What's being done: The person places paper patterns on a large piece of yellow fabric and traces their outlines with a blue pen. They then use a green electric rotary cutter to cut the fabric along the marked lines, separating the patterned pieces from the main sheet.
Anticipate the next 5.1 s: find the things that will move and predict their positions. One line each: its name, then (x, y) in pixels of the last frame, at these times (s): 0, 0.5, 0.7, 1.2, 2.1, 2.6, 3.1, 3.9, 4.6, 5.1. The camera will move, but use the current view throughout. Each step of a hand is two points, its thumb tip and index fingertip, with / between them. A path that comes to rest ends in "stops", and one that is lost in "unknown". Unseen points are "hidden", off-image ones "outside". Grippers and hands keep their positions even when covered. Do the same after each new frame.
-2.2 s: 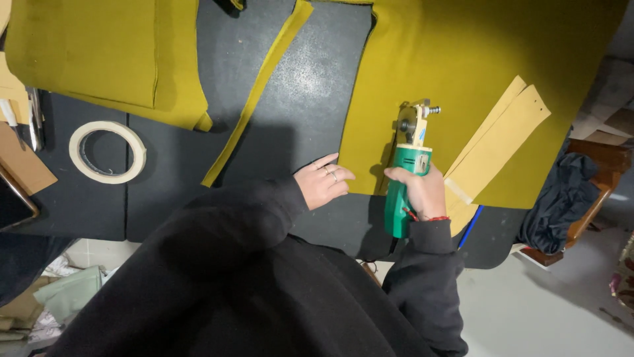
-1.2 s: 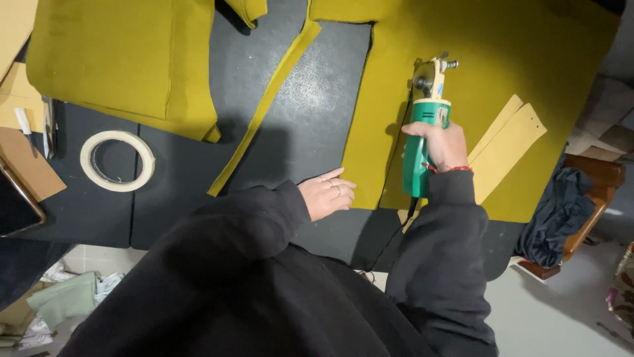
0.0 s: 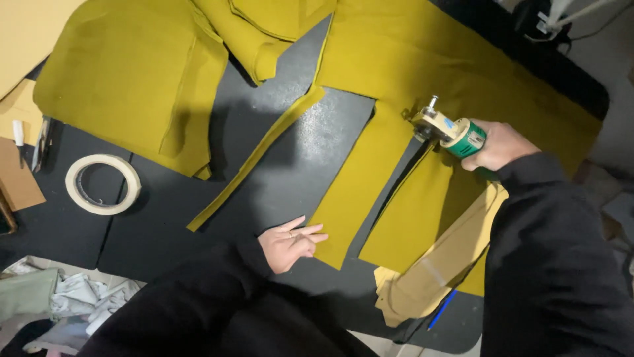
green electric rotary cutter: (462, 138) (432, 113) (421, 108) (412, 243) (342, 277) (339, 285) stops
blue pen with white cap: (443, 308) (443, 308) (443, 308) (443, 308) (443, 308) (443, 308) (443, 308) (443, 305) (469, 334) (445, 323)
rectangular yellow fabric piece: (365, 188) (365, 188) (365, 188) (340, 200) (150, 44) stops
small curved paper pattern: hidden hidden hidden hidden hidden hidden hidden (416, 283) (436, 309) (453, 331)
left hand: (306, 252)/(305, 249) (310, 249)/(308, 247) (311, 254)/(312, 250) (337, 190)/(341, 161) (249, 85)/(249, 71) (289, 141)/(284, 123) (293, 183)/(304, 165) (315, 238)/(329, 236) (318, 244)/(328, 246) (317, 246)/(329, 249)
right hand: (465, 164)/(460, 134) (437, 144)/(434, 114) (427, 142)/(425, 109) (390, 258)/(402, 243) (326, 283)/(361, 277) (419, 309)/(427, 313) (411, 293)/(424, 301) (437, 294)/(447, 296) (446, 313)/(446, 315) (425, 301)/(430, 299)

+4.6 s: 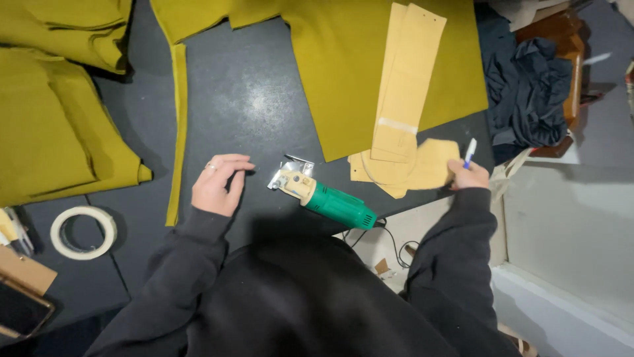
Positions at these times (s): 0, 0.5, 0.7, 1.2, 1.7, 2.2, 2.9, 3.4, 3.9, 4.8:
blue pen with white cap: (468, 159) (437, 164) (422, 174) (420, 159) (428, 144) (471, 177) (439, 163) (410, 186) (481, 124) outside
rounded pocket paper pattern: (371, 174) (371, 174) (371, 174) (371, 174) (371, 174) (371, 174) (371, 174) (378, 174) (395, 113) outside
small curved paper pattern: (433, 164) (449, 167) (449, 167) (449, 167) (449, 167) (449, 167) (449, 167) (449, 167) hidden hidden
small curved paper pattern: (388, 171) (388, 171) (388, 171) (381, 159) (386, 139) (427, 172) (419, 169) (419, 169) (419, 169) hidden
long paper pattern strips: (407, 84) (407, 84) (400, 86) (400, 84) (390, 80) outside stops
left hand: (241, 171)/(248, 166) (246, 174)/(256, 169) (250, 179)/(258, 175) (254, 180)/(264, 177) (263, 181)/(272, 178) (267, 180)/(276, 178) (261, 180)/(270, 177) (212, 175)/(218, 170) (155, 131)/(153, 122) outside
right hand: (449, 161)/(451, 163) (420, 165)/(424, 161) (414, 163)/(409, 161) (412, 147)/(408, 145) (420, 132)/(427, 134) (455, 179)/(459, 175) (419, 166)/(431, 165) (401, 187)/(408, 195) (467, 118)/(471, 116) outside

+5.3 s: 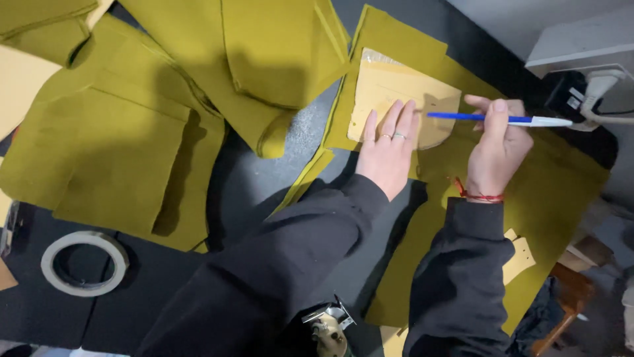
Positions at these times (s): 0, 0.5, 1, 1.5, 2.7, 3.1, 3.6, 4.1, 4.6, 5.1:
green electric rotary cutter: (330, 337) (330, 337) (330, 337) (330, 337) (330, 337) (330, 337) (330, 337) (330, 337) (328, 330) (341, 280)
blue pen with white cap: (498, 119) (391, 87) (417, 24) (446, 65) (448, 207) (418, 167) (496, 162) (440, 299) (414, 295) (414, 295)
thin yellow fabric strip: (302, 181) (302, 181) (302, 181) (302, 181) (302, 181) (302, 181) (302, 181) (302, 181) (302, 181) (291, 188)
rounded pocket paper pattern: (401, 101) (401, 101) (401, 101) (401, 101) (401, 101) (401, 101) (401, 101) (412, 120) (197, 252) (216, 281)
left hand: (402, 151)/(411, 111) (405, 152)/(408, 126) (399, 151)/(411, 117) (387, 125)/(389, 83) (419, 151)/(437, 143) (369, 146)/(384, 142) (376, 137)/(388, 138) (388, 96)/(392, 74) (149, 253)/(144, 240) (302, 178)/(302, 163)
right hand: (499, 100)/(482, 103) (377, 104)/(373, 97) (390, 38)/(393, 30) (425, 64)/(426, 60) (443, 192)/(451, 186) (403, 168)/(400, 162) (470, 164)/(470, 160) (393, 318)/(406, 320) outside/(341, 346) (305, 319)/(317, 294)

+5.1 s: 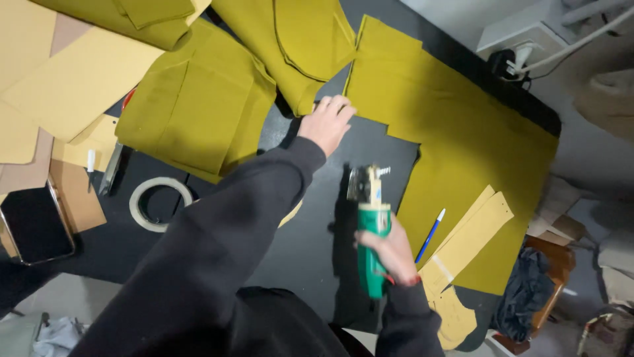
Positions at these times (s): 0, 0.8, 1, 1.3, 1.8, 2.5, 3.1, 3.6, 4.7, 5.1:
green electric rotary cutter: (373, 228) (376, 147) (377, 132) (379, 110) (383, 76) (401, 174) (427, 337) outside outside outside
large yellow fabric sheet: (466, 154) (466, 154) (466, 154) (466, 154) (466, 154) (466, 154) (451, 184) (424, 224) (382, 233) (384, 227)
thin yellow fabric strip: (346, 148) (322, 145) (324, 144) (325, 144) (321, 157) (272, 176) (273, 162) (256, 173) stops
left hand: (347, 131)/(349, 117) (345, 119)/(346, 107) (343, 119)/(345, 108) (341, 116)/(344, 107) (334, 120)/(338, 115) (327, 169)/(326, 165) (351, 198)/(354, 190) (319, 305)/(319, 297) (287, 219)/(289, 199) (297, 180)/(298, 147)
right hand: (359, 238)/(363, 224) (360, 144)/(369, 137) (362, 132)/(370, 125) (364, 110)/(371, 108) (371, 76)/(374, 78) (390, 181)/(392, 164) (420, 345)/(422, 328) outside outside outside

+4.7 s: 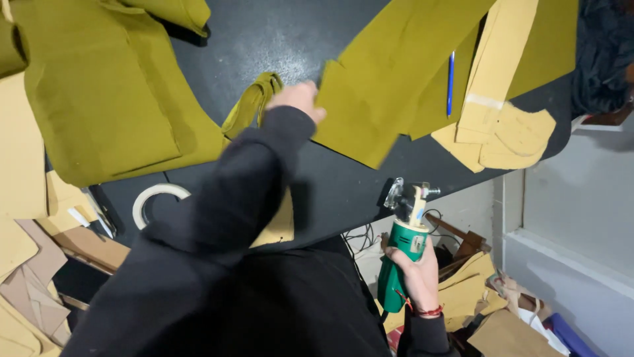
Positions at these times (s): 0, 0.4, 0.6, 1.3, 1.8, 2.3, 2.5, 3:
green electric rotary cutter: (407, 246) (406, 235) (392, 230) (363, 211) (366, 179) (369, 161) (375, 151) (391, 118)
large yellow fabric sheet: (421, 55) (420, 44) (427, 37) (418, 27) (415, 37) stops
left hand: (317, 107)/(307, 88) (301, 63)/(278, 26) (365, 23)/outside (351, 69)/(362, 36) (357, 111)/(357, 28) (352, 114)/(354, 28) stops
right hand: (392, 250)/(404, 233) (391, 242)/(400, 225) (377, 238)/(386, 222) (349, 215)/(362, 198) (348, 177)/(364, 169) (353, 159)/(366, 153) (358, 149)/(371, 144) (375, 116)/(384, 115)

